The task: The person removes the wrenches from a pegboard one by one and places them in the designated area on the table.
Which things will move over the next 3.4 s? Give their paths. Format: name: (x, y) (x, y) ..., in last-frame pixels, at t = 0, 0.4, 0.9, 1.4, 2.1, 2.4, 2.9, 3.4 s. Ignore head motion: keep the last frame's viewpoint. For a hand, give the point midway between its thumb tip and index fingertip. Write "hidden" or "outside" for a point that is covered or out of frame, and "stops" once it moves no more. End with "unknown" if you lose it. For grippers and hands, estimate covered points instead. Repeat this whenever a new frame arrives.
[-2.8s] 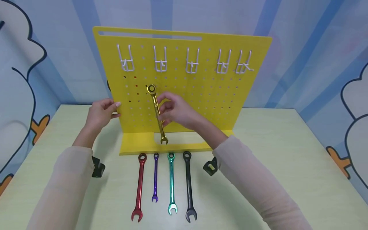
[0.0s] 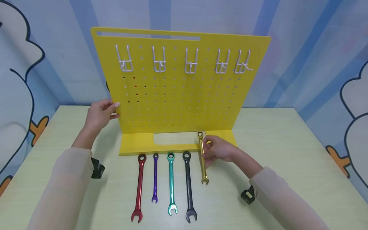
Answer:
gold combination wrench: (203, 158) (205, 163) (207, 171) (206, 177) stops
right hand: (200, 150) (202, 154) (204, 160) (203, 166) stops

